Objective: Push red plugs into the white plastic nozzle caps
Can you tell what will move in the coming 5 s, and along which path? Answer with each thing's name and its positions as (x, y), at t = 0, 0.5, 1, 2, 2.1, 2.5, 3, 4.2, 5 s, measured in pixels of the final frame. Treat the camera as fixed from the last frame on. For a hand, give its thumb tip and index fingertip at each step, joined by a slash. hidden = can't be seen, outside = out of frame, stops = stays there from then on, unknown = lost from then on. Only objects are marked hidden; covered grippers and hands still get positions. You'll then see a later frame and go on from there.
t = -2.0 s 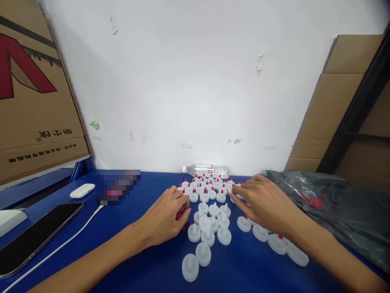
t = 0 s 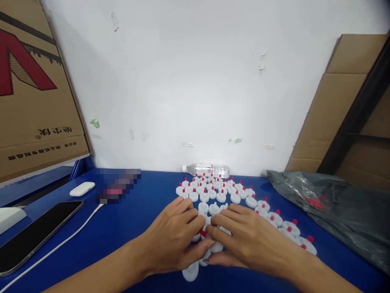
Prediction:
white nozzle cap: (216, 238) (217, 225) (234, 196) (241, 222) stops
white nozzle cap: hidden hidden hidden (255, 219) (254, 218) (249, 211) (249, 212) (214, 227) (226, 197)
small red plug: (204, 234) (189, 208) (178, 190) hidden hidden hidden hidden hidden hidden
left hand: (210, 238)/(198, 241) (203, 225)/(196, 244) (180, 191)/(175, 199) (184, 211)/(189, 215) (184, 212)/(190, 216) (184, 210)/(188, 215) (185, 206)/(188, 213) (202, 227)/(197, 239) (185, 193)/(184, 200)
right hand: (205, 261)/(215, 239) (211, 235)/(209, 225) (231, 193)/(228, 192) (247, 207)/(255, 210) (255, 215)/(255, 213) (250, 198)/(248, 200) (251, 212)/(244, 208) (210, 231)/(205, 225) (225, 201)/(221, 200)

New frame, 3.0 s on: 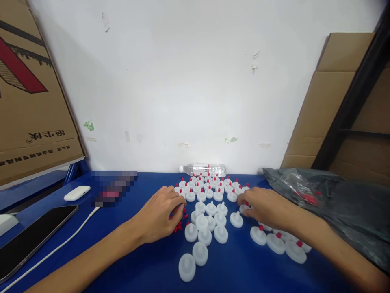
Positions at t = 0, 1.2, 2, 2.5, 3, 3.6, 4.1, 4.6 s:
white nozzle cap: (245, 210) (209, 227) (221, 196) (216, 205) (212, 209) (212, 212) stops
white nozzle cap: (246, 199) (246, 199) hidden hidden hidden hidden (247, 200) (238, 180)
small red plug: (248, 194) (248, 194) hidden hidden hidden hidden hidden (244, 179)
left hand: (181, 207)/(184, 214) (197, 227)/(192, 239) (181, 194)/(181, 200) (180, 202)/(186, 204) (180, 203)/(186, 206) (181, 205)/(186, 207) (179, 209)/(186, 210) (182, 202)/(189, 203)
right hand: (248, 210)/(240, 206) (205, 231)/(200, 225) (220, 200)/(216, 200) (217, 203)/(216, 204) (215, 207)/(214, 209) (230, 186)/(230, 185) (245, 196)/(247, 196) (238, 183)/(240, 179)

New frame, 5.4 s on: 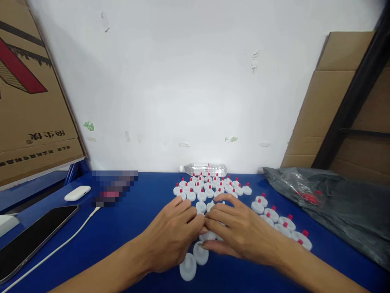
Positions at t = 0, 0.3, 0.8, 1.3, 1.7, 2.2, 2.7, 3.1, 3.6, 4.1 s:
white nozzle cap: (209, 233) (227, 195) (220, 215) (218, 219) (218, 222) stops
white nozzle cap: (258, 207) (258, 207) (258, 207) (258, 207) (258, 207) (258, 207) (258, 207) (251, 203) (218, 198) (212, 225)
small red plug: (260, 201) hidden hidden hidden hidden hidden hidden (252, 198) (212, 191) hidden
left hand: (199, 225)/(195, 240) (181, 197)/(176, 215) (184, 200)/(181, 209) (185, 202)/(183, 210) (185, 202)/(184, 210) (184, 204)/(183, 212) (182, 207)/(179, 215) (183, 210)/(179, 217) (189, 206)/(186, 214) (199, 226)/(193, 239)
right hand: (202, 243)/(207, 233) (226, 196)/(218, 194) (218, 214)/(218, 213) (216, 217)/(216, 218) (219, 216)/(220, 220) (228, 189)/(232, 197) (253, 199)/(261, 201) (253, 202)/(255, 204) (217, 203)/(215, 195) (204, 237)/(205, 228)

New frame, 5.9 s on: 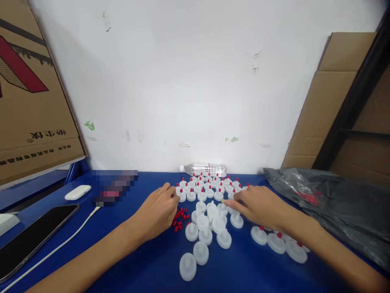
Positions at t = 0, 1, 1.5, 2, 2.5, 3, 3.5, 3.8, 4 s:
white nozzle cap: hidden (255, 196) (234, 181) (214, 221) (210, 228) (233, 177) (212, 193) (206, 202) (205, 204)
small red plug: hidden hidden (228, 174) (203, 214) hidden hidden hidden hidden hidden
left hand: (175, 202)/(175, 210) (176, 206)/(180, 209) (179, 207)/(180, 211) (197, 219)/(201, 211) (200, 223)/(192, 238) (174, 190)/(168, 207) (182, 193)/(184, 198) stops
right hand: (226, 200)/(245, 212) (255, 195)/(258, 196) (231, 182)/(232, 177) (211, 237)/(209, 215) (206, 237)/(207, 219) (237, 181)/(232, 177) (221, 198)/(214, 194) (216, 203)/(206, 201) (215, 204)/(205, 202)

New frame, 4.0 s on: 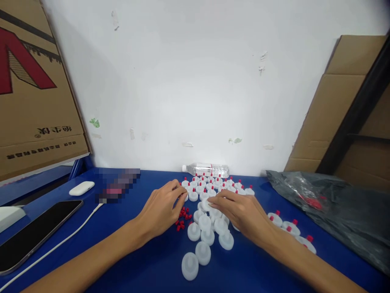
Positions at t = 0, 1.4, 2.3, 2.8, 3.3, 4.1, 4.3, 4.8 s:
white nozzle cap: (275, 220) (275, 220) (274, 218) (259, 192) (223, 198) (219, 214) (229, 184) (234, 194)
small red plug: (278, 212) (278, 212) (277, 212) (250, 204) (215, 194) hidden hidden hidden
left hand: (185, 194)/(187, 197) (183, 196)/(188, 194) (177, 200)/(183, 201) (180, 202)/(182, 206) (185, 195)/(189, 196) (202, 207)/(194, 227) (184, 184)/(175, 205) (182, 196)/(181, 205)
right hand: (218, 204)/(208, 202) (215, 202)/(209, 198) (283, 221)/(269, 212) (258, 193)/(259, 190) (220, 206)/(221, 197) (212, 219)/(208, 212) (232, 191)/(225, 185) (231, 191)/(232, 191)

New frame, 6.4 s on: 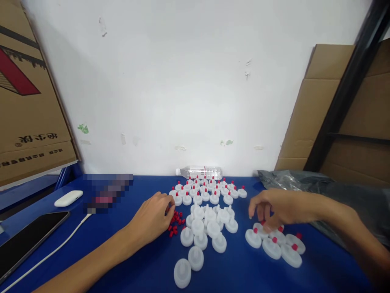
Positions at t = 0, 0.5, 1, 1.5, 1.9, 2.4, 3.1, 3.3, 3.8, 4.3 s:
white nozzle cap: (260, 230) (249, 217) (236, 194) (211, 220) (206, 232) (228, 192) (235, 241) stops
white nozzle cap: (253, 238) (253, 238) (253, 238) (253, 238) (253, 238) (253, 238) (253, 238) (253, 238) (252, 230) (251, 224)
small red plug: (255, 214) (251, 211) (230, 188) (200, 214) hidden hidden hidden hidden hidden hidden
small red plug: (255, 230) (255, 230) (255, 230) (255, 230) (255, 230) (255, 230) (255, 230) (255, 230) (254, 223) (254, 217)
left hand: (171, 206)/(172, 211) (170, 202)/(171, 209) (171, 208)/(169, 213) (187, 211)/(188, 213) (193, 229)/(188, 246) (178, 195)/(168, 215) (173, 201)/(176, 205) (172, 202)/(176, 203) (173, 204)/(174, 208) (175, 202)/(172, 212)
right hand: (266, 229)/(253, 220) (251, 220)/(249, 216) (232, 194)/(234, 192) (208, 230)/(206, 216) (201, 248)/(202, 230) (230, 192)/(221, 190) (238, 240)/(232, 238) (243, 231)/(236, 222) (248, 230)/(245, 228) (254, 227)/(246, 221)

